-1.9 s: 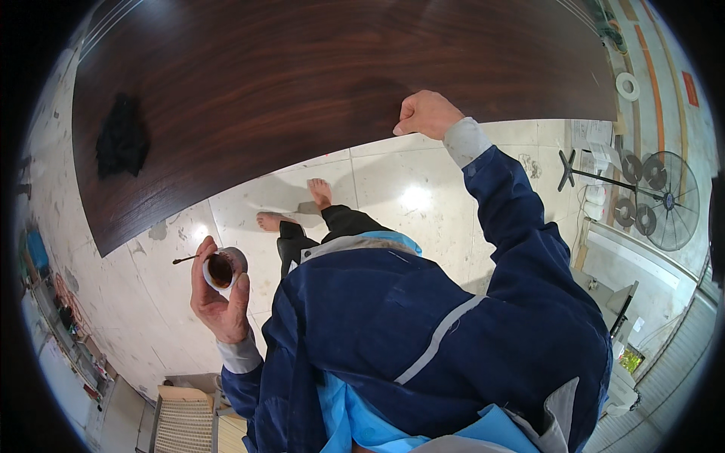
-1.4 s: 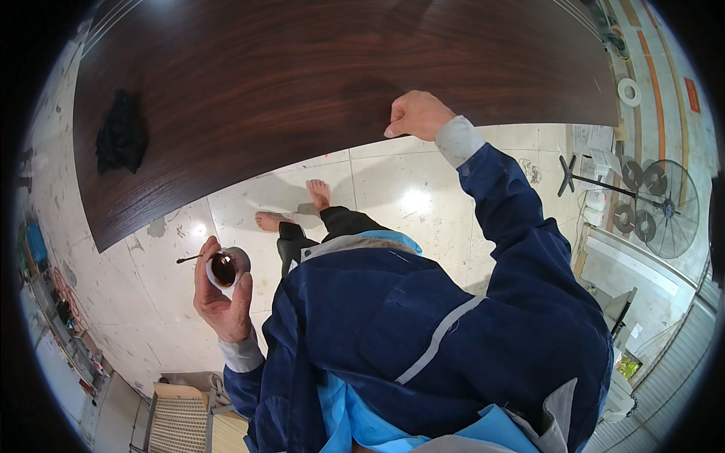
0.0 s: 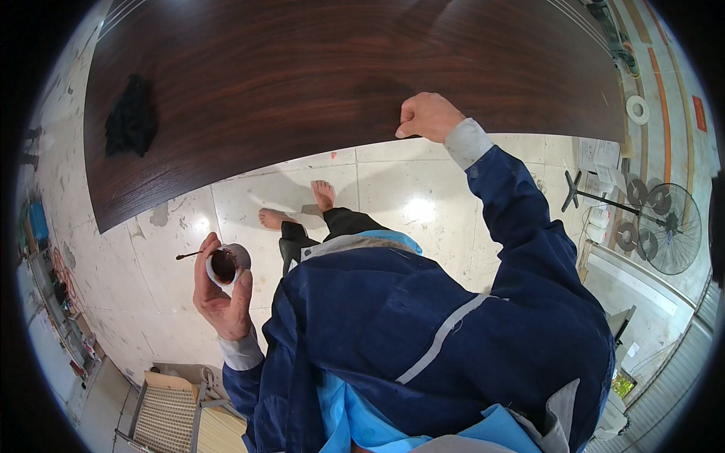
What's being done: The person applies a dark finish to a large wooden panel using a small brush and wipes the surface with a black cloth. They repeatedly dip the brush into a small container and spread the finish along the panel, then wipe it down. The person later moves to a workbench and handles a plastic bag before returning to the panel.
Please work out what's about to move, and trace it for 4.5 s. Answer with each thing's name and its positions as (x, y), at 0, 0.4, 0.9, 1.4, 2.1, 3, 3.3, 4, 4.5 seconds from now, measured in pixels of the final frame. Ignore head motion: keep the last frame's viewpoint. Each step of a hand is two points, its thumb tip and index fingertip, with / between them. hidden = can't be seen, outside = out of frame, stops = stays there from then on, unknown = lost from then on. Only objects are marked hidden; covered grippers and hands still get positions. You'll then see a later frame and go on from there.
small white cup of dark finish: (228, 265) (233, 266) (240, 268) (235, 267) (199, 278) (186, 170) (302, 109) (398, 140) (417, 131)
small thin brush: (189, 255) (194, 256) (200, 258) (196, 258) (170, 278) (232, 134) (278, 73) hidden hidden
black cloth: (131, 118) (131, 118) (131, 118) (131, 118) (131, 118) (340, 90) (499, 99) (527, 63) (531, 66)
right hand: (399, 135)/(407, 128) (397, 134)/(406, 128) (393, 134)/(400, 127) (396, 133)/(403, 125) (232, 77)/(249, 76) (342, 111)/(334, 100) (492, 110)/(491, 102) (519, 69)/(526, 62) (532, 104)/(545, 107)

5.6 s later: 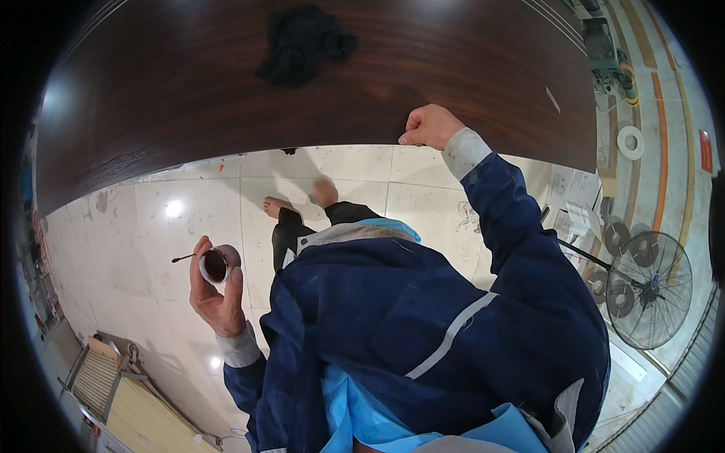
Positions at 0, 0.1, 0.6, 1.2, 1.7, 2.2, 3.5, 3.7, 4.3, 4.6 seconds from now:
small white cup of dark finish: (219, 264) (215, 264) (219, 262) (221, 263) (223, 263) (228, 262) (106, 314) (96, 308) (51, 291) (48, 289)
small thin brush: (183, 257) (179, 257) (182, 258) (186, 258) (185, 260) (190, 259) (100, 324) (91, 318) (48, 299) (44, 294)
black cloth: (304, 45) (304, 45) (304, 45) (304, 45) (304, 45) (303, 77) (102, 83) (88, 82) (43, 180) (47, 129)
left hand: (235, 270)/(206, 243) (231, 269)/(202, 242) (235, 270)/(205, 243) (238, 269)/(209, 243) (239, 271)/(209, 244) (247, 269)/(213, 245) (110, 311)/(101, 310) (99, 306)/(92, 305) (53, 289)/(49, 288) (49, 287)/(46, 285)
right hand: (403, 142)/(411, 138) (401, 143)/(410, 137) (390, 142)/(398, 135) (391, 143)/(399, 135) (400, 128)/(408, 119) (322, 96)/(301, 77) (113, 89)/(112, 67) (96, 86)/(96, 66) (54, 182)/(47, 177) (55, 125)/(55, 112)

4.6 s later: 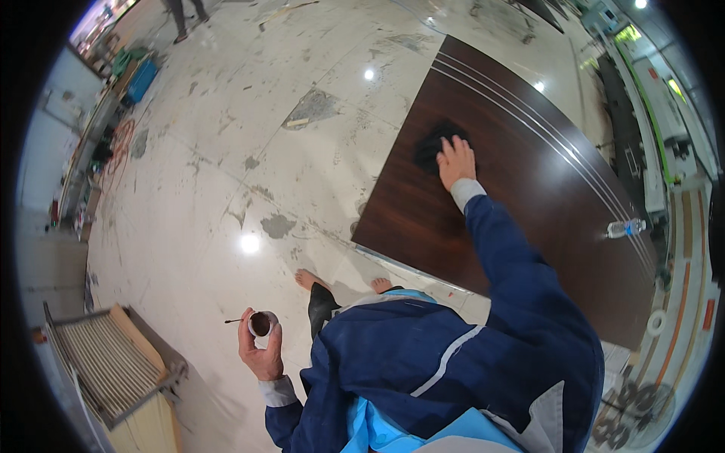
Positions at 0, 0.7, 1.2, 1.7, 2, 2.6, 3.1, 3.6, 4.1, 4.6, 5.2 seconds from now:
small white cup of dark finish: (262, 324) (190, 239) (209, 138) (266, 66) (300, 36) (346, 15) (392, 13) (446, 28) (464, 30) stops
small thin brush: (233, 320) (168, 229) (193, 125) (256, 51) (296, 22) (349, 3) (397, 2) (455, 19) (475, 25) stops
black cloth: (442, 148) (459, 177) (464, 135) (464, 127) (476, 152) (492, 167) (505, 179) (478, 117) (471, 124) (469, 138) (490, 148)
left hand: (276, 328)/(254, 313) (198, 246)/(186, 226) (214, 146)/(208, 126) (267, 74)/(268, 58) (300, 42)/(305, 33) (343, 19)/(353, 13) (388, 16)/(398, 12) (440, 30)/(453, 29) (457, 30)/(472, 33) (454, 29)/(469, 32) (452, 26)/(469, 33)
right hand: (441, 155)/(444, 138) (456, 183)/(465, 170) (461, 141)/(470, 134) (459, 137)/(465, 123) (470, 154)/(483, 152) unknown

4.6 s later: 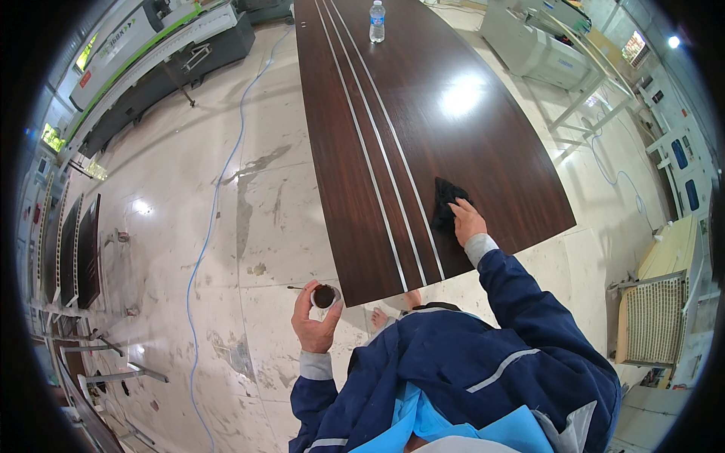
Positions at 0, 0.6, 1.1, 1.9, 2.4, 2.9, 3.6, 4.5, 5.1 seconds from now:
small white cup of dark finish: (325, 297) (334, 298) (409, 283) (474, 308) (478, 245) (482, 226) (488, 229) (526, 255) (515, 245)
small thin brush: (296, 288) (307, 282) (389, 260) (457, 291) (463, 221) (468, 201) (473, 205) (513, 233) (541, 248)
black cloth: (451, 204) (470, 176) stops
left hand: (339, 304)/(318, 285) (346, 309)/(329, 282) (419, 296)/(406, 267) (483, 318)/(470, 293) (484, 259)/(478, 231) (488, 239)/(481, 213) (494, 242)/(487, 215) (525, 269)/(531, 240) (517, 260)/(519, 232)
right hand: (456, 216)/(452, 202) (556, 194)/(551, 191) (485, 274)/(478, 278) (514, 225)/(510, 234) (523, 235)/(520, 241) (523, 238)/(519, 248) (533, 246)/(545, 245) (523, 241)/(511, 246) (548, 258)/(548, 258)

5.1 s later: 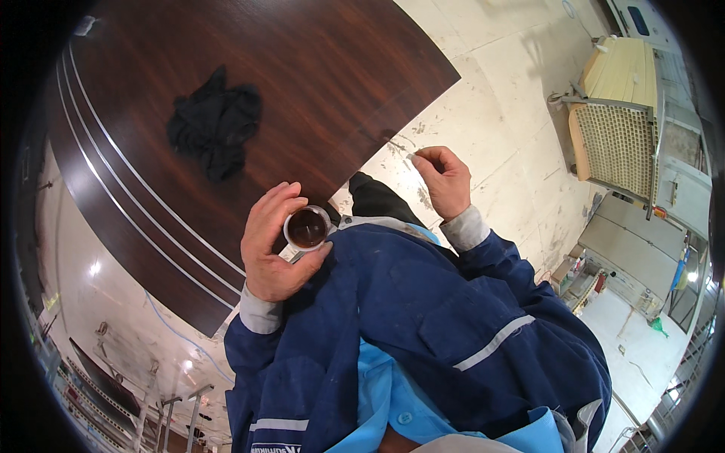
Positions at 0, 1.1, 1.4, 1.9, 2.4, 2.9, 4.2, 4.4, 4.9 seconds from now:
small white cup of dark finish: (306, 228) (299, 204) (303, 204) (303, 212) (298, 212) (300, 211) (295, 211) stops
small thin brush: (398, 146) (401, 148) (383, 165) (372, 139) (379, 141) (356, 119) (347, 112) stops
left hand: (321, 247)/(304, 201) (312, 220)/(293, 182) (317, 219)/(296, 182) (316, 226)/(295, 191) (312, 226)/(290, 190) (314, 225)/(292, 189) (310, 225)/(286, 189) stops
right hand: (414, 161)/(416, 158) (419, 165)/(419, 164) (404, 175)/(407, 171) (390, 153)/(392, 150) (396, 154)/(399, 153) (373, 130)/(377, 127) (364, 120)/(368, 115) stops

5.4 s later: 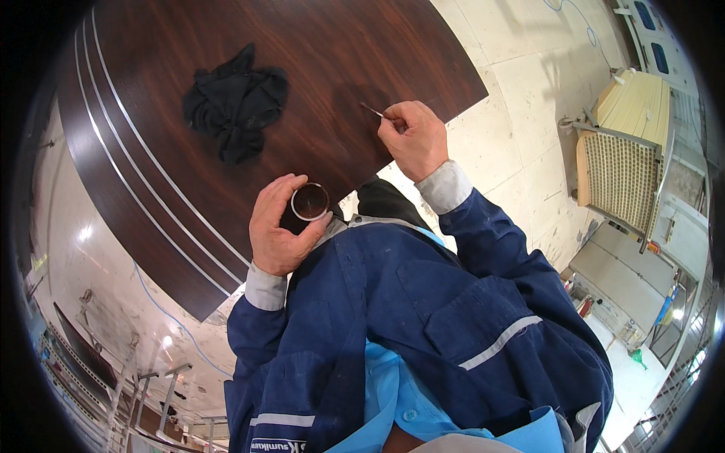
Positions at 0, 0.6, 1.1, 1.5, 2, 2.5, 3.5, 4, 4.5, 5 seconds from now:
small white cup of dark finish: (309, 202) (305, 206) (301, 213) (308, 225) (326, 233) (273, 246) (292, 255) (362, 299) (371, 287) (425, 260)
small thin brush: (374, 110) (395, 147) (404, 157) (394, 143) (303, 197) (235, 219) (246, 260) (325, 316) (333, 305) (379, 268)
black cloth: (234, 103) (234, 103) (234, 103) (234, 103) (234, 103) (225, 107) (392, 42) (370, 103) (400, 76) (362, 17)
left hand: (322, 218)/(304, 179) (318, 220)/(299, 183) (313, 229)/(297, 191) (321, 240)/(305, 202) (339, 252)/(330, 210) (294, 261)/(267, 222) (318, 253)/(264, 240) (382, 290)/(331, 294) (392, 279)/(343, 282) (446, 257)/(402, 247)
right hand: (388, 122)/(391, 117) (414, 160)/(416, 159) (422, 170)/(422, 171) (408, 154)/(411, 154) (332, 195)/(324, 203) (249, 140)/(252, 96) (382, 83)/(380, 74) (367, 72)/(352, 62) (400, 64)/(389, 60) (400, 137)/(392, 149)

